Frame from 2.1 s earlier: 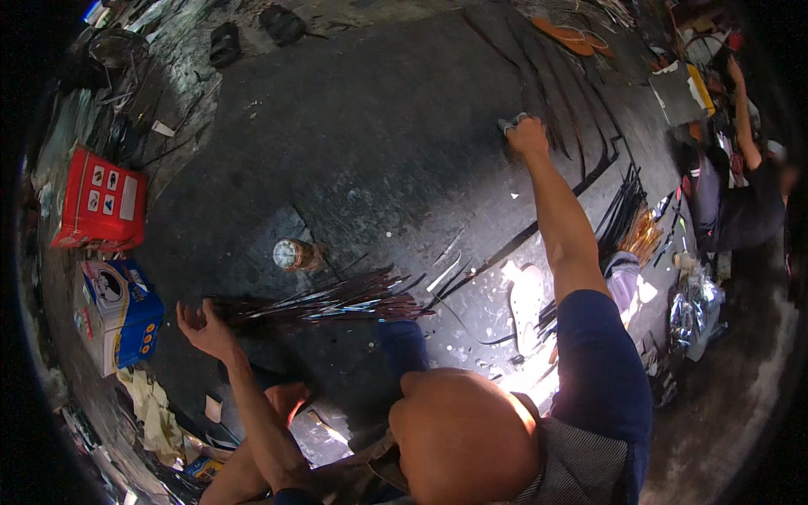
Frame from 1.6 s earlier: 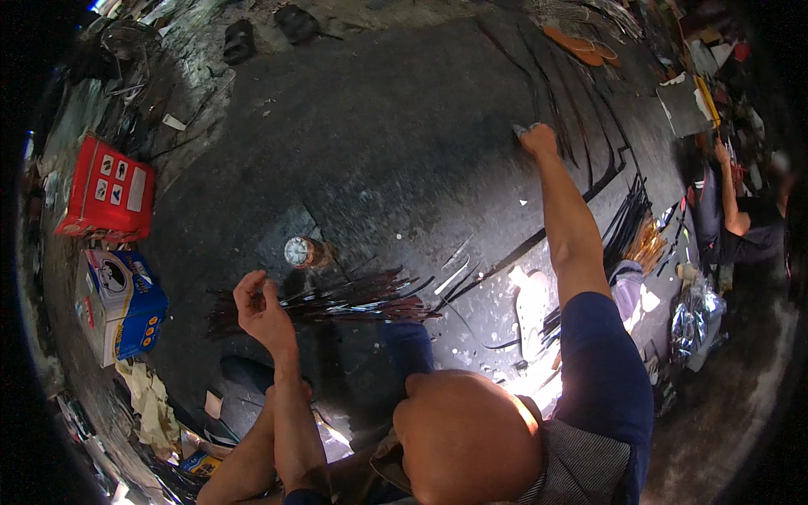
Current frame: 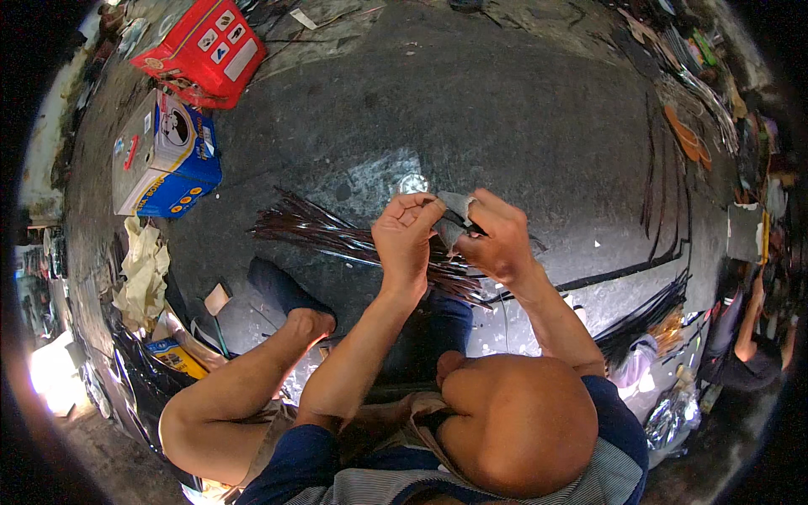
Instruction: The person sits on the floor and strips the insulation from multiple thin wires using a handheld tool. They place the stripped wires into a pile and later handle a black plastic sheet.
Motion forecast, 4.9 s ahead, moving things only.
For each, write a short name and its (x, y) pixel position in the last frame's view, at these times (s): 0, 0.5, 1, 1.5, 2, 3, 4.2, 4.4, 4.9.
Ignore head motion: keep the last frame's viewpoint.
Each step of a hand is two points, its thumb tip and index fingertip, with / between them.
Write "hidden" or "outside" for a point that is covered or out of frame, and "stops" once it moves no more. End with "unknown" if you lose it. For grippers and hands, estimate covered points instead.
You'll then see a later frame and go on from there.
small black snips: (465, 223) (464, 219) (487, 260) (510, 302) (626, 231) hidden hidden hidden hidden
thin dark red strip: (448, 212) (448, 206) (396, 215) (411, 260) hidden hidden hidden hidden hidden
long dark red strip: (649, 177) (649, 177) (649, 177) (650, 183) (650, 188) (503, 225) (490, 35) (464, 76) (573, 187)
left hand: (438, 204)/(431, 199) (432, 203)/(431, 195) (314, 175)/(317, 174) (269, 204)/(275, 203) (265, 201)/(252, 197) (481, 241)/(489, 228) unknown
right hand: (458, 241)/(460, 217) (457, 230)/(462, 212) (474, 275)/(482, 261) (521, 317)/(535, 310) (630, 230)/(642, 227) (543, 214)/(520, 205) (542, 68)/(531, 61) (569, 143)/(580, 131) (626, 195)/(646, 183)

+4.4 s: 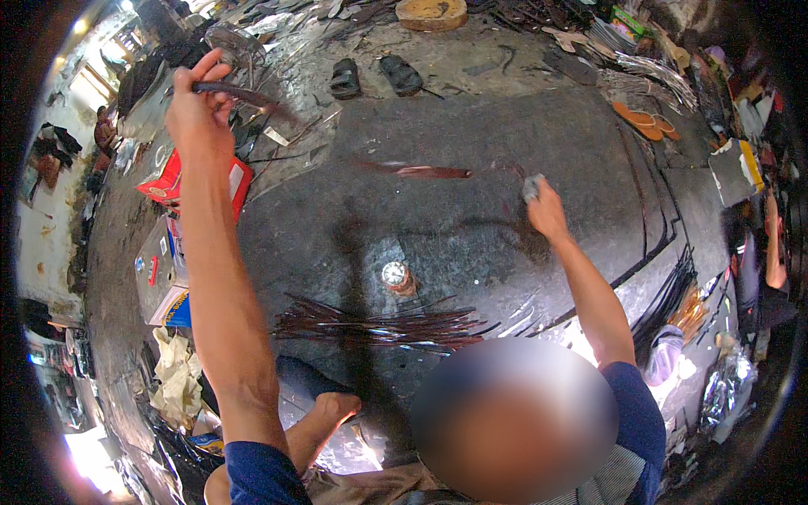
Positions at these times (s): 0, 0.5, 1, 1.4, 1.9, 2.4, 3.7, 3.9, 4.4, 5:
small black snips: hidden hidden (457, 243) (449, 255) (448, 261) (461, 280) (510, 250) (490, 273) (435, 272) (444, 275)
long dark red strip: (410, 170) (530, 233) (547, 241) (547, 245) (546, 249) (428, 270) (544, 255) (468, 258) (428, 266) (421, 264)
left hand: (182, 72)/(218, 52) (341, 104)/(337, 91) (431, 226)/(432, 222) (422, 241)/(420, 237) (416, 250)/(417, 243) (349, 250)/(349, 249) (443, 299)/(435, 290) (439, 256)/(442, 258) (420, 263)/(415, 254) (412, 267)/(411, 257)
right hand: (528, 189)/(536, 173) (594, 213)/(610, 192) (447, 254)/(438, 218) (444, 262)/(439, 244) (441, 264)/(442, 252) (442, 289)/(441, 272) (513, 253)/(509, 224) (486, 278)/(482, 254) (431, 280)/(424, 253) (429, 277)/(428, 265)

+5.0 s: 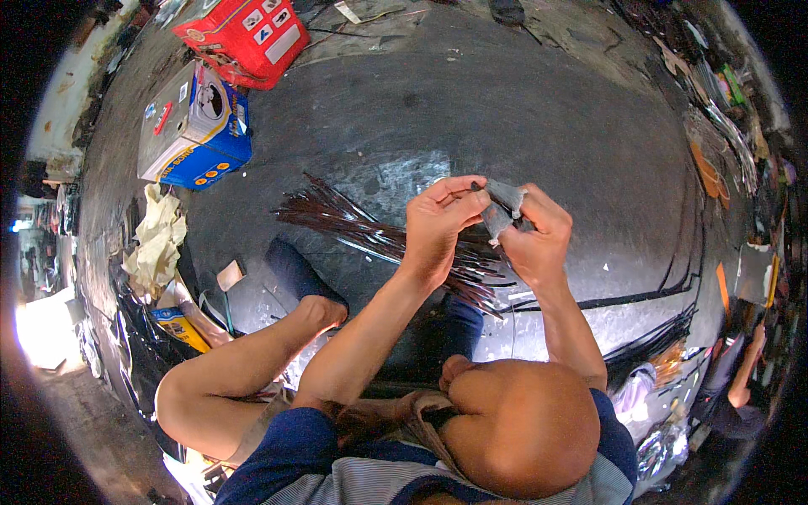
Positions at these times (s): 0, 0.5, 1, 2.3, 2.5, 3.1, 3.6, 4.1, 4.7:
small black snips: (511, 216) (508, 237) (536, 303) hidden hidden (513, 239) (465, 220) (475, 219) (490, 228)
long dark red strip: (486, 193) (470, 205) (402, 233) hidden hidden hidden hidden hidden hidden
thin dark red strip: (679, 240) (679, 240) (679, 240) (681, 232) (666, 247) (621, 246) (568, 229) (455, 206) (458, 202)
left hand: (482, 193)/(482, 182) (436, 166)/(439, 166) (275, 156)/(280, 155) (615, 289)/(615, 279) (615, 272)/(611, 260) (502, 218)/(504, 212) (438, 201)/(437, 192) (447, 197)/(447, 190) (430, 183)/(430, 178)
right hand: (494, 211)/(499, 198) (493, 231)/(499, 223) (521, 302)/(522, 296) (658, 265)/(659, 266) (611, 267)/(604, 264) (514, 250)/(519, 223) (464, 233)/(467, 208) (465, 229)/(470, 213) (476, 226)/(483, 217)

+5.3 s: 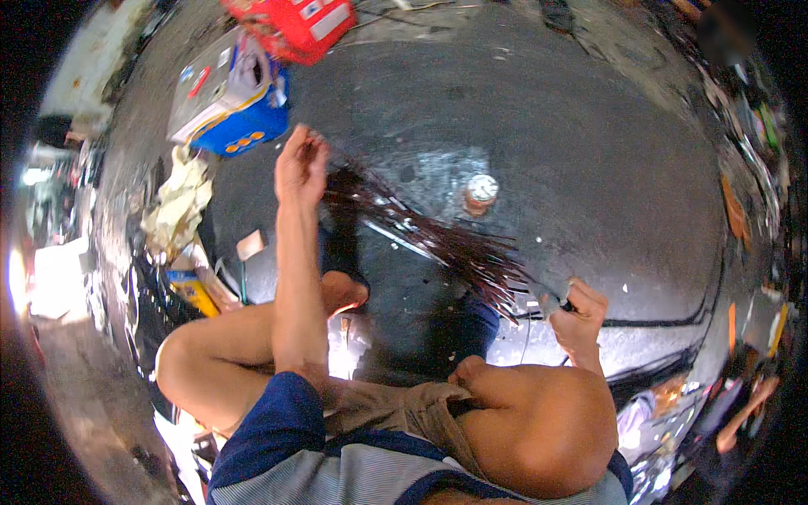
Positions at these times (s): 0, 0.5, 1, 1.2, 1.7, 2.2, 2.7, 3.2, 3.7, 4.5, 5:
small black snips: (562, 303) hidden hidden hidden hidden (535, 260) (510, 231) (524, 234) (531, 258) (591, 338) hidden
thin dark red strip: (719, 290) (719, 290) (717, 272) (718, 277) (635, 253) (625, 248) (486, 219) (498, 207) (477, 212) (436, 251) hidden
left hand: (300, 128)/(304, 133) (328, 154)/(291, 155) (371, 133)/(366, 119) (427, 148)/(429, 135) (535, 282)/(547, 265) (506, 230)/(506, 219) (490, 208)/(487, 202) (490, 207)/(490, 199) (427, 164)/(428, 160) (291, 139)/(295, 146) (429, 240)/(430, 255)
right hand: (549, 295)/(553, 292) (639, 321)/(645, 320) (690, 298)/(691, 309) (693, 304)/(689, 311) (521, 272)/(522, 262) (532, 254)/(540, 227) (499, 238)/(501, 213) (507, 232)/(509, 212) (512, 258)/(518, 241) (581, 335)/(581, 324) (473, 270)/(493, 235)

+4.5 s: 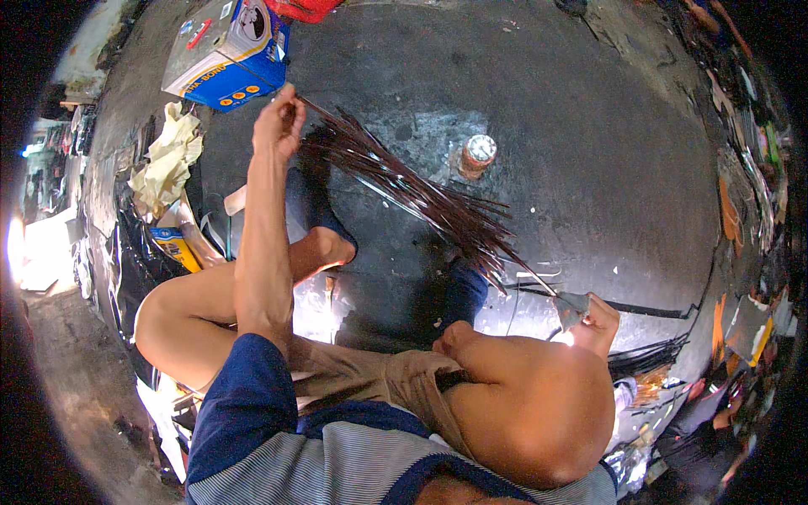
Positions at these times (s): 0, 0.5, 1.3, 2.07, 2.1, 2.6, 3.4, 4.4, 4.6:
bundle of dark red strips: (410, 189) (398, 182) (414, 163) (517, 148) (515, 158) (558, 221) (580, 362) (623, 351) (619, 349)
left hand: (284, 85)/(287, 93) (416, 199)/(417, 216) (401, 113)/(417, 107) (632, 288)/(667, 217) (629, 292)/(665, 225) (607, 209)/(573, 168) (598, 227)/(594, 230) (523, 272)/(521, 268) (510, 272)/(509, 268)
right hand: (568, 310)/(569, 298) (460, 233)/(483, 199) (477, 274)/(483, 243) (523, 224)/(551, 207) (524, 225)/(552, 209) (526, 249)/(518, 243) (603, 408)/(588, 423) (603, 339)/(602, 339) (595, 334)/(592, 335)

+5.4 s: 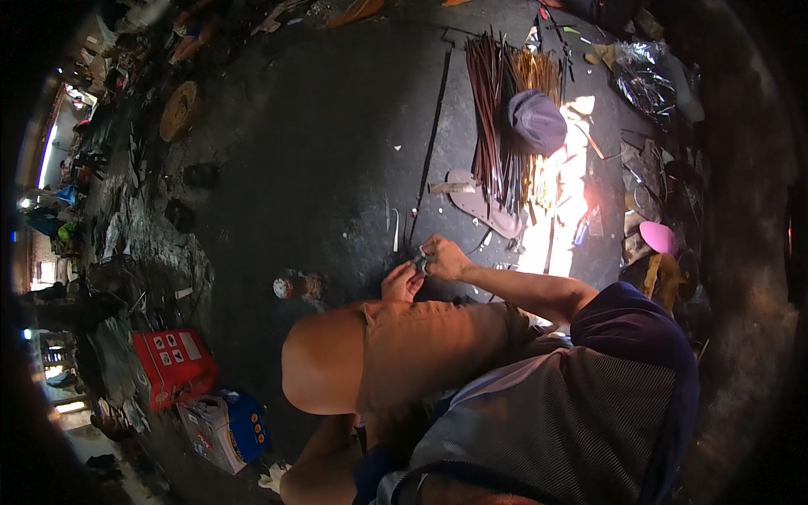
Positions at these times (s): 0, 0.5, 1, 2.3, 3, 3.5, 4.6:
small black snips: (422, 263) (442, 263) (478, 251) hidden hidden hidden hidden
black rectangular work mat: hidden hidden hidden (297, 376) (305, 372) (307, 417) (297, 473)
left hand: (411, 265)/(411, 261) (419, 266)/(423, 260) (396, 293)/(392, 286) (315, 407)/(318, 408) (316, 404)/(323, 405) (321, 454)/(327, 454) (345, 450)/(343, 458)
right hand: (427, 266)/(425, 256) (437, 267)/(437, 265) (541, 151)/(545, 126) (324, 244)/(327, 246) (295, 253)/(299, 249) (295, 310)/(299, 304) (301, 416)/(305, 413)

